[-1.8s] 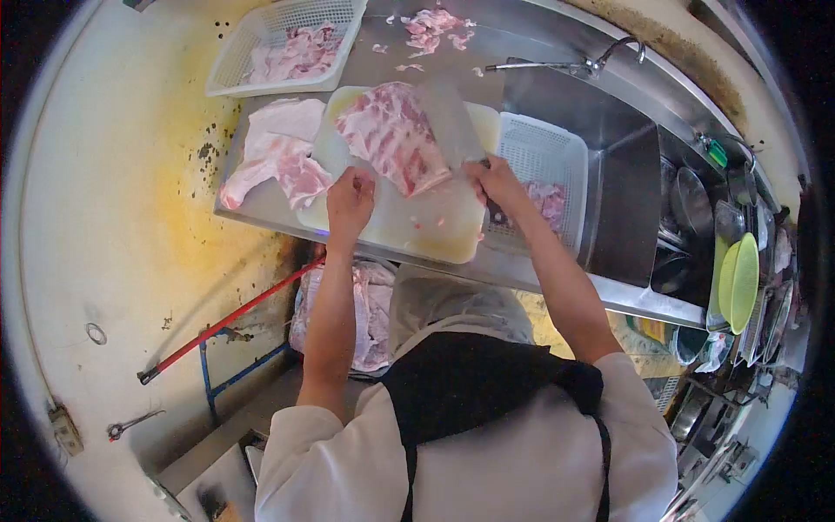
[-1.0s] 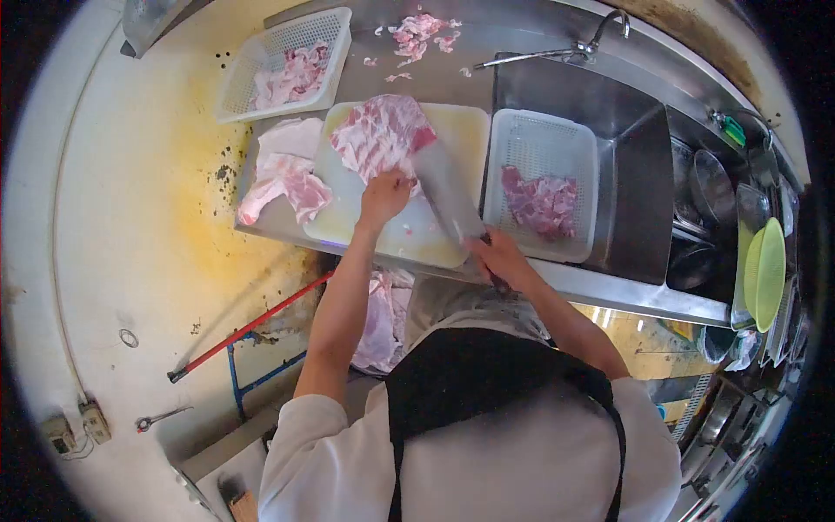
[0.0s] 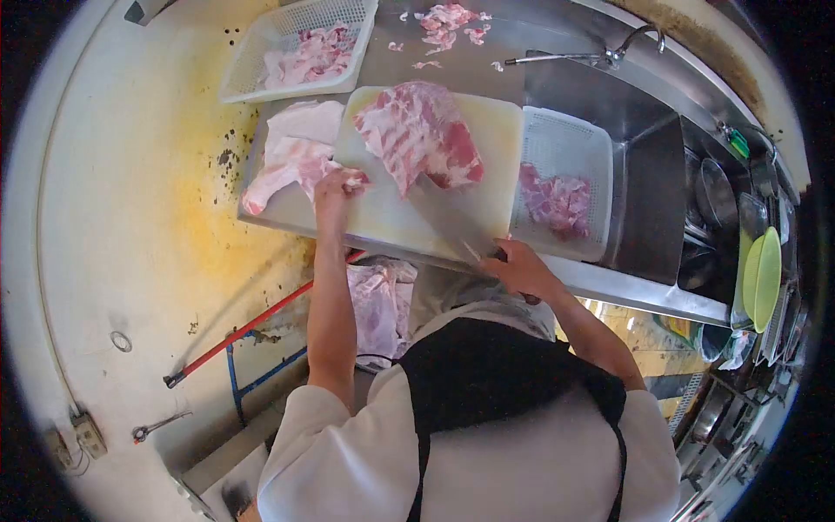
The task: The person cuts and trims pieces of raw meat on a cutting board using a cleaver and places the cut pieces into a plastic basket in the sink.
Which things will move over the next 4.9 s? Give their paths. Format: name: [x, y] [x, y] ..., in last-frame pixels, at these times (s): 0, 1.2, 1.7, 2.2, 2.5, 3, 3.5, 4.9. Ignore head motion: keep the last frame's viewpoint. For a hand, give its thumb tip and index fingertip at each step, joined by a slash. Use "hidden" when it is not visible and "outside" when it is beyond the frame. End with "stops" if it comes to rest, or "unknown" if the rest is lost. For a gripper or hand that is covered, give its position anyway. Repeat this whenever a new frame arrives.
cleaver: [451, 222] [412, 193] [391, 141] [406, 175] [377, 154] [436, 223] [587, 242] [493, 146]
large slab of pork ribs: [419, 134] [416, 131] [425, 131] [417, 131] [416, 133] [418, 135] [429, 138] [434, 154]
fatty pork trimming: [352, 180] hidden hidden hidden hidden [279, 58] hidden hidden
left hand: [345, 171]/[355, 172] [358, 127]/[357, 135] [362, 134]/[361, 136] [366, 150]/[363, 145] [365, 155]/[360, 157] [284, 60]/[278, 60] [377, 114]/[376, 112] [413, 137]/[395, 123]
right hand: [484, 264]/[488, 258] [440, 234]/[444, 234] [403, 188]/[412, 191] [427, 225]/[438, 221] [395, 191]/[405, 180] [466, 274]/[475, 260] [571, 296]/[571, 295] [524, 201]/[527, 189]

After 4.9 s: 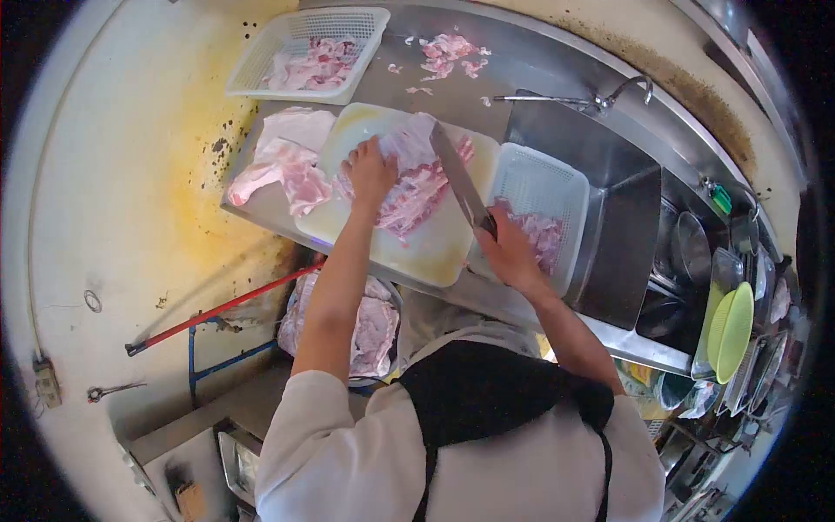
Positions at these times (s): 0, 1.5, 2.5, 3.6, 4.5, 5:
cleaver: [459, 176] [408, 156] [430, 193] [477, 264] [441, 219] [410, 172]
large slab of pork ribs: [407, 176] [403, 173] [395, 199] [305, 175] stops
flat cut of pork rib: hidden hidden [428, 145] [431, 150] [405, 185] [411, 186]
left hand: [392, 157]/[378, 142] [381, 160]/[375, 151] [367, 176]/[364, 170] [405, 118]/[399, 110] [397, 194]/[394, 179] [408, 192]/[403, 165]
right hand: [481, 231]/[487, 219] [427, 206]/[437, 192] [457, 239]/[468, 229] [483, 324]/[494, 315] [461, 278]/[469, 263] [428, 218]/[435, 205]

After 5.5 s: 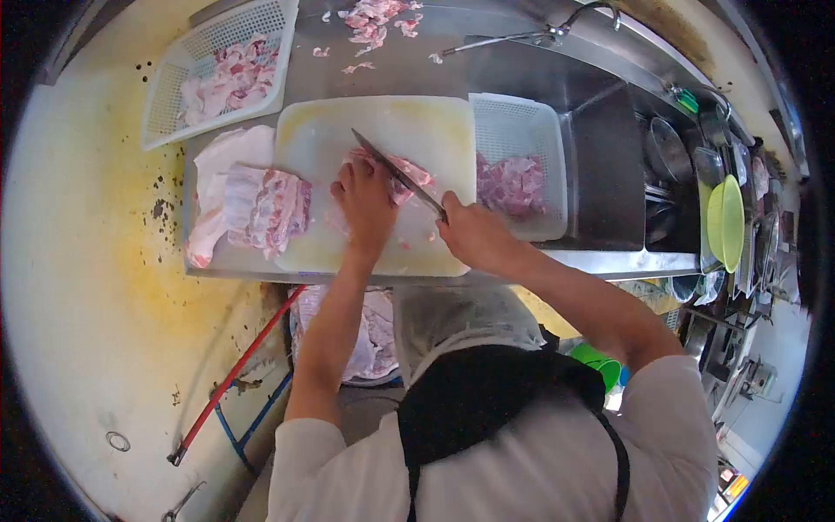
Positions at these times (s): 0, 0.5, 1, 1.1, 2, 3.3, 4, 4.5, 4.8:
cleaver: [397, 170] [394, 175] [387, 170] [377, 161] [387, 171] [585, 212] [445, 208] [426, 210] [411, 194]
flat cut of pork rib: [395, 183] [394, 189] [365, 190] [365, 190] [380, 189] [519, 130] stops
ragged strip of pork: hidden hidden hidden hidden hidden [418, 178] [398, 186] [381, 172] [379, 180]
left hand: [389, 190]/[375, 161] [376, 167]/[364, 153] [380, 119]/[375, 120] [366, 103]/[360, 105] [346, 176]/[334, 164] [410, 158]/[407, 144] [390, 195]/[389, 184] [386, 199]/[384, 181] [389, 197]/[383, 175]
right hand: [442, 225]/[451, 204] [439, 227]/[450, 213] [416, 207]/[421, 188] [392, 183]/[397, 159] [430, 217]/[437, 198] [584, 269]/[584, 268] [482, 268]/[486, 250] [457, 267]/[467, 257] [443, 251]/[456, 245]

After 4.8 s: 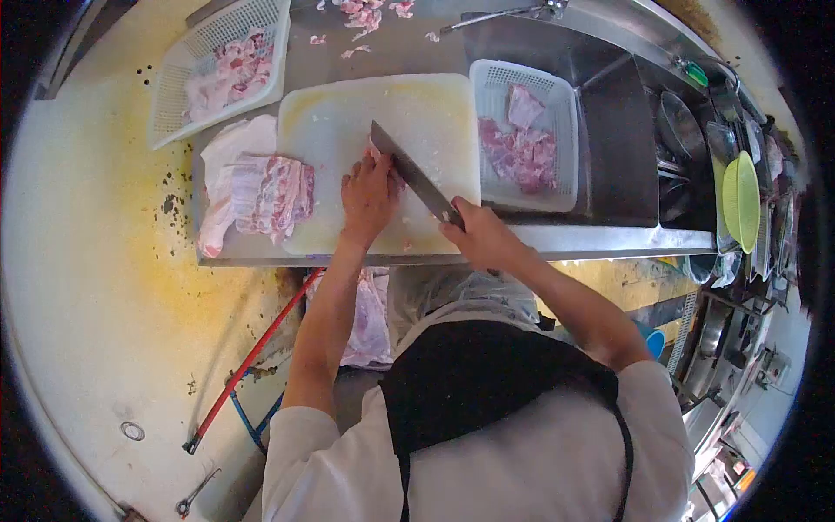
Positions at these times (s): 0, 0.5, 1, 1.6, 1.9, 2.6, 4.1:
cleaver: [411, 171] [388, 155] [485, 115] [562, 97] [563, 144] [472, 173] [442, 204]
ragged strip of pork: [380, 159] [388, 180] [427, 170] [477, 159] [473, 160] [418, 163] [393, 192]
left hand: [391, 176]/[383, 154] [388, 182]/[383, 164] [335, 177]/[321, 172] [458, 161]/[459, 151] [471, 166]/[470, 157] [396, 156]/[393, 145] [390, 206]/[378, 204]
right hand: [445, 227]/[460, 221] [423, 204]/[431, 192] [508, 177]/[504, 178] [578, 158]/[569, 160] [570, 200]/[565, 193] [506, 231]/[505, 209] [482, 259]/[487, 243]

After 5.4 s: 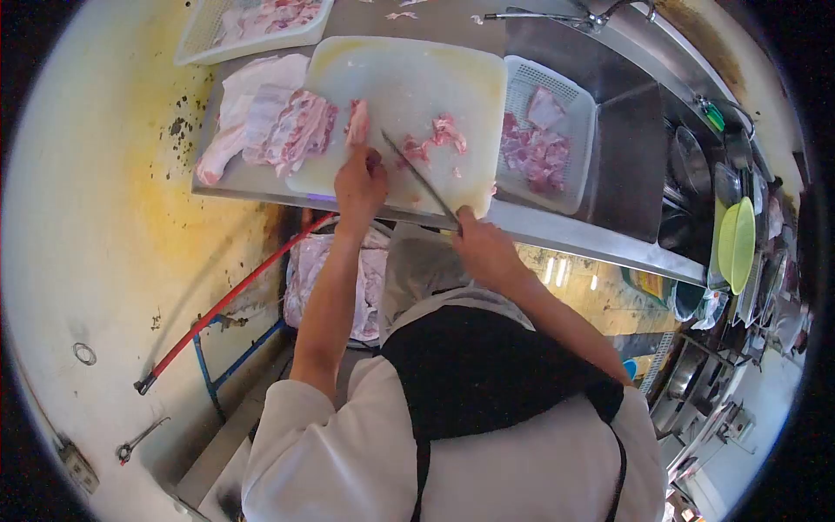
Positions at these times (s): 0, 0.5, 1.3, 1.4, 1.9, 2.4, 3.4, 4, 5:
cleaver: [420, 175] [479, 216] [571, 188] [574, 185] [581, 183] [612, 183] [623, 177] [569, 132] [511, 108]
ragged strip of pork: [446, 133] [446, 133] [425, 63] outside hidden hidden hidden hidden hidden
bony strip of pork: [356, 123] [356, 123] [356, 123] [356, 123] [356, 123] [356, 123] [349, 112] [479, 115] [482, 123]
left hand: [379, 165]/[376, 158] [380, 150]/[373, 148] [429, 75]/[429, 64] outside [481, 166]/[487, 167] [417, 155]/[416, 151] [351, 136]/[356, 115] [467, 117]/[468, 107] [467, 131]/[466, 128]
right hand: [455, 235]/[464, 219] [516, 276]/[523, 266] [567, 250]/[567, 250] [572, 247]/[572, 247] [582, 245]/[583, 241] [607, 237]/[605, 236] [588, 220]/[592, 231] [576, 189]/[571, 188] [514, 153]/[507, 155]

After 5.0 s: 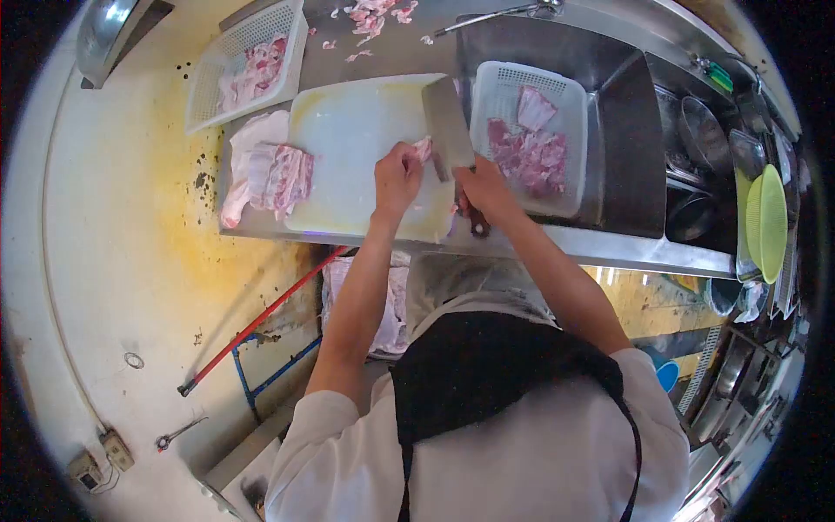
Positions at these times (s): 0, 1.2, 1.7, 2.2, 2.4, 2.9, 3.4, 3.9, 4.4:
cleaver: [449, 128] [425, 110] [435, 191] [410, 147] [418, 195] [456, 155] [462, 166] [384, 74] [405, 124]
bony strip of pork: [421, 150] [415, 160] [398, 159] [391, 166] [401, 155] [401, 155] [390, 156] [378, 161] [371, 170]
left hand: [414, 160]/[412, 157] [406, 153]/[409, 159] [382, 146]/[389, 153] [379, 149]/[385, 159] [363, 137]/[372, 146] [365, 70]/[365, 70] [390, 137]/[389, 131] [358, 163]/[357, 161] [388, 167]/[387, 158]
right hand: [457, 173]/[457, 175] [429, 153]/[437, 152] [459, 235]/[460, 232] [428, 185]/[429, 187] [444, 233]/[448, 234] [476, 226]/[478, 206] [474, 232]/[481, 216] [406, 162]/[418, 140] [431, 183]/[439, 166]

